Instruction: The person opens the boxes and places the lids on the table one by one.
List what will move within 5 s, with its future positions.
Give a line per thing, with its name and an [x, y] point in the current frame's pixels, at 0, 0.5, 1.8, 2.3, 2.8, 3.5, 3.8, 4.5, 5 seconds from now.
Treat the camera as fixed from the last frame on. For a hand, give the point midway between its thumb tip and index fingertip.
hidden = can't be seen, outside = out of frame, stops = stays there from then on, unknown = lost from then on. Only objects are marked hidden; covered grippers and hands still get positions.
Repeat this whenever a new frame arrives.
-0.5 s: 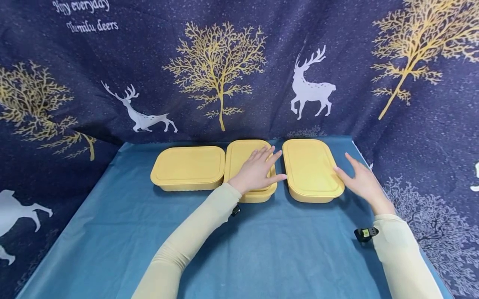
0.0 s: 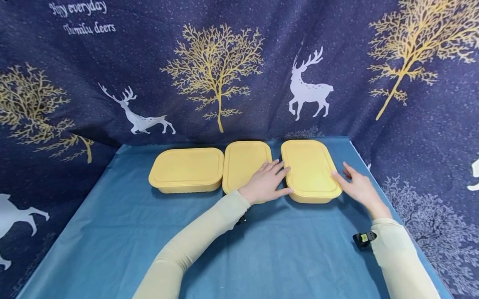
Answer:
left hand: [291, 179] [293, 184] [300, 191] [295, 179] [294, 178] [298, 186] [298, 184] [285, 170] [288, 176]
right hand: [339, 167] [335, 170] [337, 170] [340, 171] [340, 173] [344, 172] [345, 171] [347, 175] [350, 172]

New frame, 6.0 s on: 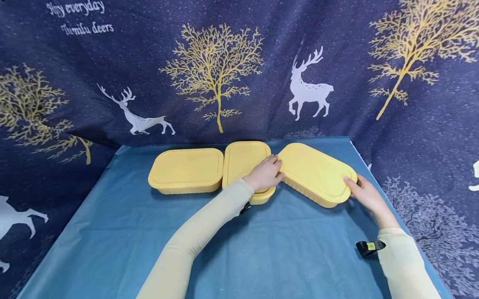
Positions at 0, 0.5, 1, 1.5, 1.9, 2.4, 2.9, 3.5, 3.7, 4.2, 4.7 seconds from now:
yellow plastic lid: [317, 171] [320, 171] [325, 170] [327, 168] [327, 167] [327, 168] [327, 167] [327, 167] [326, 167] [326, 167] [323, 168]
yellow plastic box base: [315, 183] [318, 182] [324, 180] [326, 178] [326, 177] [326, 178] [326, 178] [326, 178] [325, 178] [325, 178] [321, 178]
yellow lidded box: [248, 172] [248, 172] [248, 172] [248, 172] [248, 172] [248, 172] [247, 172] [239, 168] [234, 167] stops
yellow lidded box: [186, 171] [186, 171] [186, 171] [186, 171] [186, 171] [186, 171] [186, 171] [176, 170] [173, 169] stops
left hand: [283, 168] [284, 171] [293, 178] [298, 181] [303, 175] [301, 171] [295, 173] [282, 169] [276, 167] [283, 170] unknown
right hand: [348, 175] [353, 171] [359, 164] [360, 158] [361, 159] [362, 160] [364, 162] [363, 161] [363, 161] [363, 162] [359, 162]

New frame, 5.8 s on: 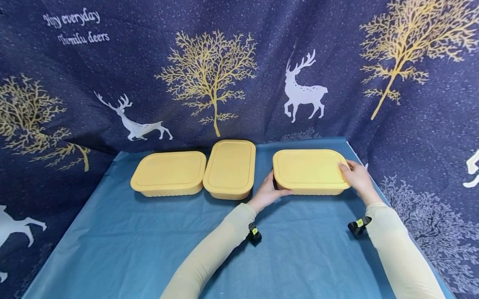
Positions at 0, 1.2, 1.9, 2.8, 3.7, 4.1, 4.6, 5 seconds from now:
right hand: [344, 161] [342, 154] [319, 170] [312, 181] [312, 178] [312, 176] [310, 175] [308, 176]

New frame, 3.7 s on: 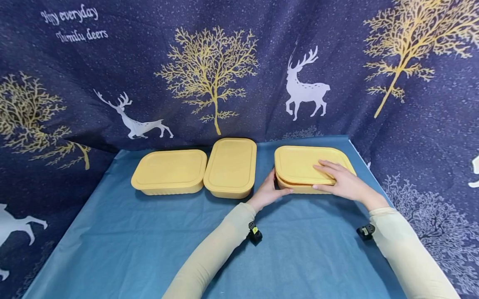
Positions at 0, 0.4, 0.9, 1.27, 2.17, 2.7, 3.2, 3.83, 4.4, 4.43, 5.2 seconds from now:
left hand: [284, 176] [284, 175] [284, 177] [285, 177] [284, 177] [284, 177] [284, 177] [284, 177] [281, 176] [281, 175] [284, 161]
right hand: [314, 177] [314, 175] [312, 174] [310, 176] [308, 173] [310, 170] [309, 170] [309, 170] [314, 172] [314, 172] [331, 169]

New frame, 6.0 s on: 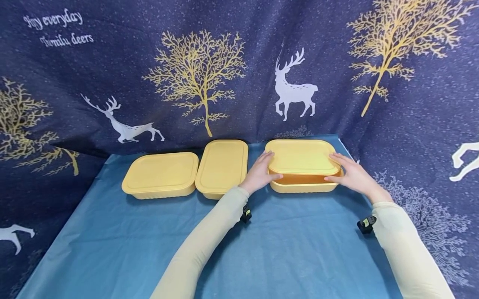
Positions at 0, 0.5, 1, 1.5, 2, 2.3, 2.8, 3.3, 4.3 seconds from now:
yellow plastic lid: [302, 157] [302, 157] [303, 155] [302, 153] [302, 149] [303, 149] [307, 141] [309, 141] [314, 173]
left hand: [278, 164] [278, 164] [280, 163] [275, 158] [274, 151] [274, 151] [274, 143] [273, 139] [277, 163]
right hand: [328, 167] [328, 167] [330, 163] [331, 156] [331, 149] [332, 148] [338, 139] [346, 135] [350, 148]

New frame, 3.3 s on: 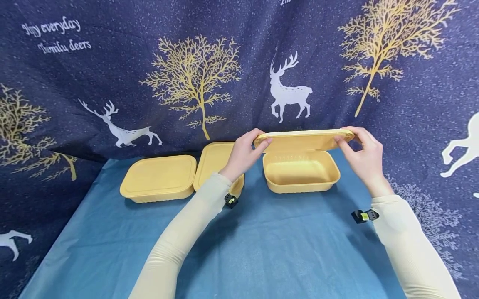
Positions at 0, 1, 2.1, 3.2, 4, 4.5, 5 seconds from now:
yellow plastic lid: [304, 141] [309, 172] [310, 212] [315, 221] [318, 221] stops
left hand: [268, 140] [273, 163] [280, 197] [279, 207] [282, 206] stops
right hand: [339, 134] [343, 147] [335, 182] [332, 195] [336, 197] [336, 197] [338, 200]

